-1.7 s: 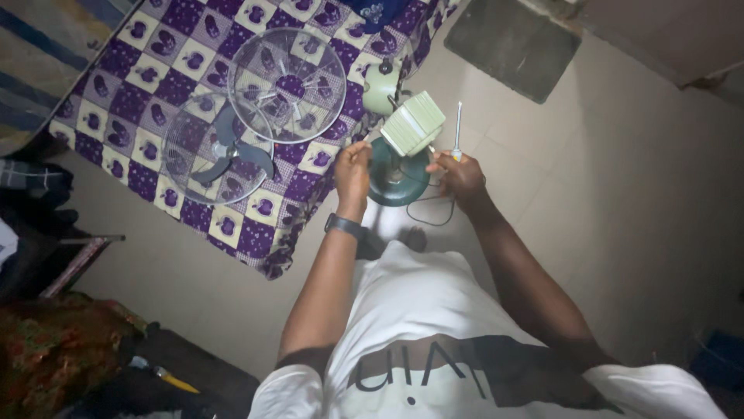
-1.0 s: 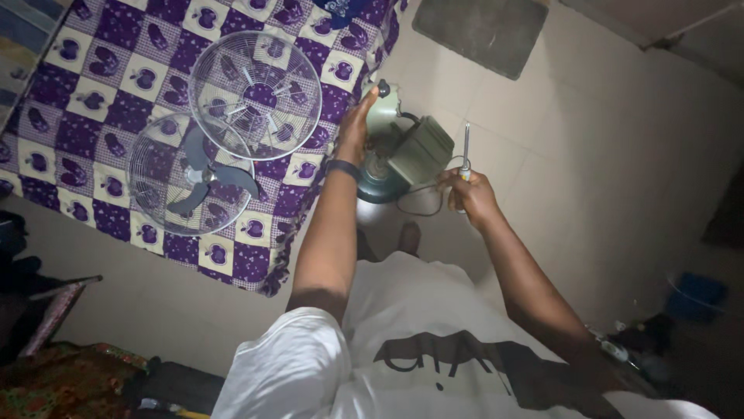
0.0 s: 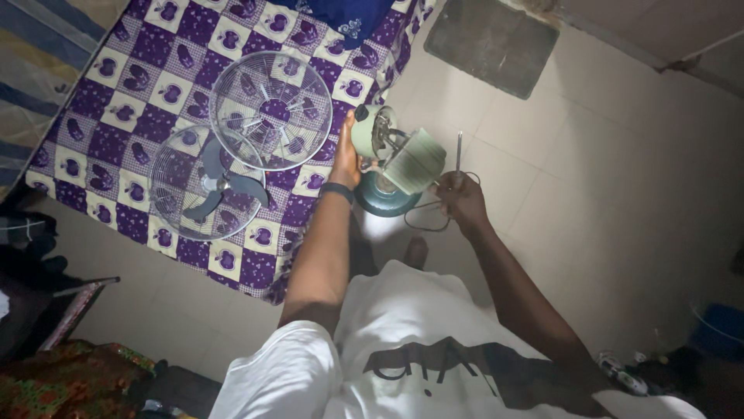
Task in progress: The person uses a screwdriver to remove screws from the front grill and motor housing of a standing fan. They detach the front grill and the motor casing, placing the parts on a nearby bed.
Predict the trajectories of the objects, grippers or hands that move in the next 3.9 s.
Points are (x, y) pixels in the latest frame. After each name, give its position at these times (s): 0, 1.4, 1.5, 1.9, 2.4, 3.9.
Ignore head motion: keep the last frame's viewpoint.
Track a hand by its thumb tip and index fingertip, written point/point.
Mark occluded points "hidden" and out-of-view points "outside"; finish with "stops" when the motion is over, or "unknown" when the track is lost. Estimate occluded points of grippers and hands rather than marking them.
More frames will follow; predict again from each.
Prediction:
smooth pale green motor cover with black knob: (371, 130) (372, 134) (374, 133) (375, 136) (379, 132) (389, 150)
left hand: (346, 116)/(360, 108) (348, 122)/(364, 117) (352, 120)/(366, 117) (358, 127)/(372, 129) (370, 117)/(377, 120) (427, 151)/(376, 129)
right hand: (434, 188)/(439, 183) (443, 177)/(435, 180) (439, 182)/(435, 182) (446, 176)/(439, 178) (445, 177)/(436, 185) (448, 182)/(444, 181)

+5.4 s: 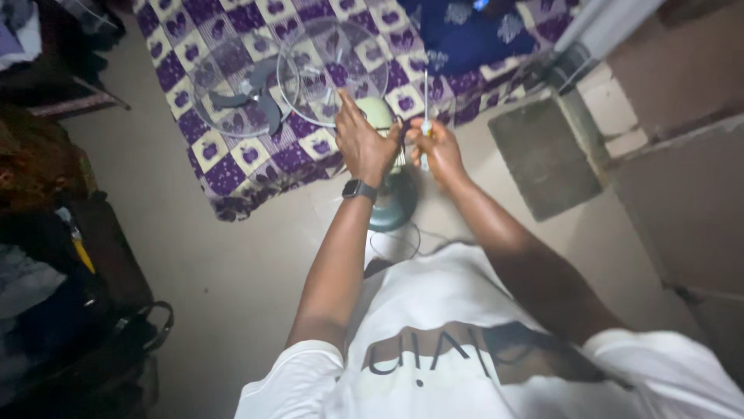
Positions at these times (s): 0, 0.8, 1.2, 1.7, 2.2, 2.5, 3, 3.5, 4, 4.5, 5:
yellow-handled screwdriver: (425, 119) (374, 99) (376, 126) (371, 135) (381, 104) (385, 118) (375, 111) (393, 106) (370, 96) (363, 97) (362, 105)
ribbed pale green fan motor housing: (384, 149) (393, 149) (389, 154) (386, 156) (380, 156) (374, 163) (375, 159) (376, 157) (378, 152) (377, 157) (378, 194)
smooth pale green motor cover with black knob: (373, 114) (371, 118) (364, 124) (365, 126) (348, 132) (340, 141) (340, 134) (342, 128) (348, 134) stops
left hand: (399, 125)/(341, 92) (395, 108)/(338, 93) (391, 109)/(342, 111) (397, 113)/(347, 106) (377, 104)/(345, 121) (366, 114)/(329, 142) (368, 110)/(328, 138) (371, 115)/(334, 126) (364, 124)/(344, 140) (426, 112)/(415, 124) (399, 152)/(380, 161)
right hand: (413, 138)/(412, 127) (370, 105)/(367, 106) (366, 136)/(364, 144) (372, 141)/(365, 147) (383, 117)/(376, 114) (393, 128)/(383, 126) (386, 121)/(368, 115) (404, 106)/(394, 106) (371, 80)/(364, 84) (351, 83)/(349, 87) (351, 91)/(350, 97)

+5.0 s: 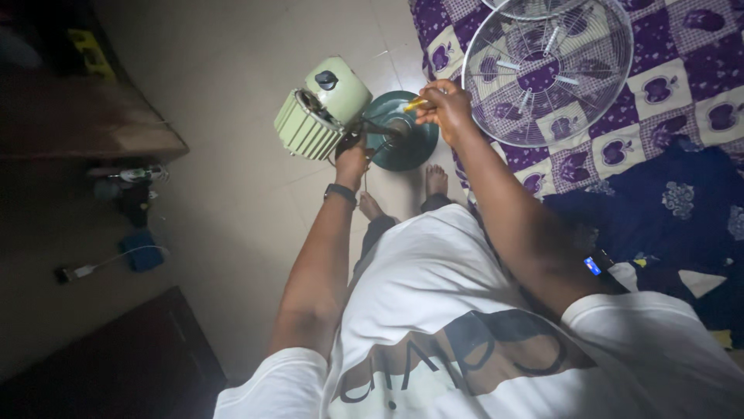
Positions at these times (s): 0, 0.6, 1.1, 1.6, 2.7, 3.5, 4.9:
left hand: (372, 151)/(368, 129) (360, 139)/(366, 138) (369, 157)/(369, 144) (366, 144)/(372, 144) (365, 128)/(365, 139) (381, 119)/(385, 120) (385, 117)/(392, 114)
right hand: (425, 92)/(424, 90) (425, 93)/(425, 92) (421, 94)/(422, 89) (415, 86)/(419, 99) (427, 79)/(422, 106) (426, 84)/(434, 117) (421, 93)/(428, 109)

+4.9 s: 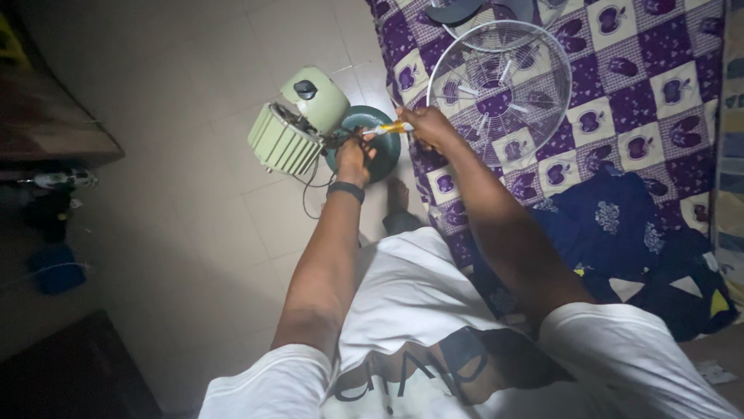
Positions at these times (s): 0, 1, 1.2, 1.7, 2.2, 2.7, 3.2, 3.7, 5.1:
yellow-handled screwdriver: (387, 128) (385, 124) (389, 129) (386, 133) (384, 128) (383, 123) (385, 125) (385, 129) (403, 117)
left hand: (358, 132)/(364, 129) (341, 137)/(348, 132) (341, 135)/(347, 132) (341, 140)/(348, 134) (342, 140)/(347, 135) (338, 140)/(346, 135) (339, 140)/(345, 134) (337, 141)/(346, 136) (345, 151)/(333, 146)
right hand: (398, 111)/(402, 126) (401, 118)/(401, 113) (398, 111)/(400, 118) (394, 116)/(400, 127) (399, 119)/(395, 120) (392, 104)/(396, 102) (396, 111)/(397, 117) (396, 114)/(399, 125) (414, 118)/(411, 120)

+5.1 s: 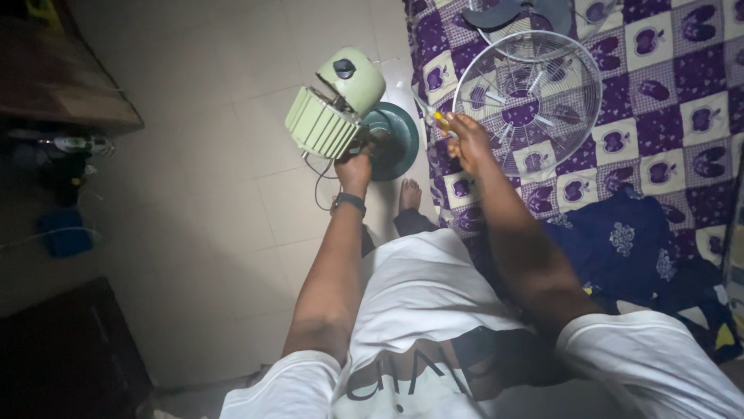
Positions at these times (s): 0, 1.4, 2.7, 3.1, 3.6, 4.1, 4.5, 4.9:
yellow-handled screwdriver: (436, 115) (379, 124) (359, 101) (346, 132) (328, 118) (230, 146) (176, 203) (119, 198)
ribbed pale green fan motor housing: (321, 125) (332, 120) (294, 116) (270, 147) (221, 172) (123, 219) (65, 263) (11, 258)
smooth pale green motor cover with black knob: (352, 78) (361, 71) (320, 43) (284, 75) (205, 93) (80, 122) (23, 174) outside
left hand: (372, 144)/(360, 138) (302, 108)/(313, 98) (244, 100)/(280, 88) (218, 134)/(254, 117) (154, 180)/(183, 147) (47, 240)/(69, 203) outside/(23, 246) outside
right hand: (447, 117)/(443, 119) (358, 136)/(358, 128) (342, 126)/(336, 119) (329, 147)/(320, 133) (304, 141)/(300, 113) (208, 169)/(213, 147) (159, 222)/(160, 205) (97, 213)/(104, 200)

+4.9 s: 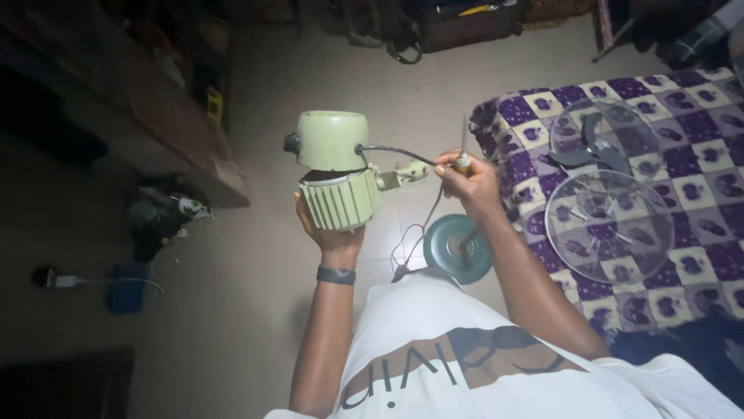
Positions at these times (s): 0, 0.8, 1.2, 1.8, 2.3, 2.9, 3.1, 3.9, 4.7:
yellow-handled screwdriver: (463, 159) (415, 43) (426, 5) outside outside (592, 20) (592, 43) (591, 109) (570, 101)
ribbed pale green fan motor housing: (339, 199) (325, 77) (356, 24) outside outside (535, 43) (536, 70) (572, 148) (562, 138)
smooth pale green motor cover with black knob: (331, 140) outside outside outside outside outside (600, 23) (615, 88) (605, 82)
left hand: (294, 194)/(326, 164) (287, 47)/(321, 37) outside outside outside (552, 5)/(552, 25) (561, 36)/(561, 54) (587, 61)/(581, 76) (533, 49)/(529, 65)
right hand: (436, 170)/(436, 165) (394, 48)/(401, 41) (414, 4)/(414, 8) outside outside (580, 9)/(587, 15) (584, 36)/(589, 44) (587, 104)/(591, 112) (571, 93)/(568, 97)

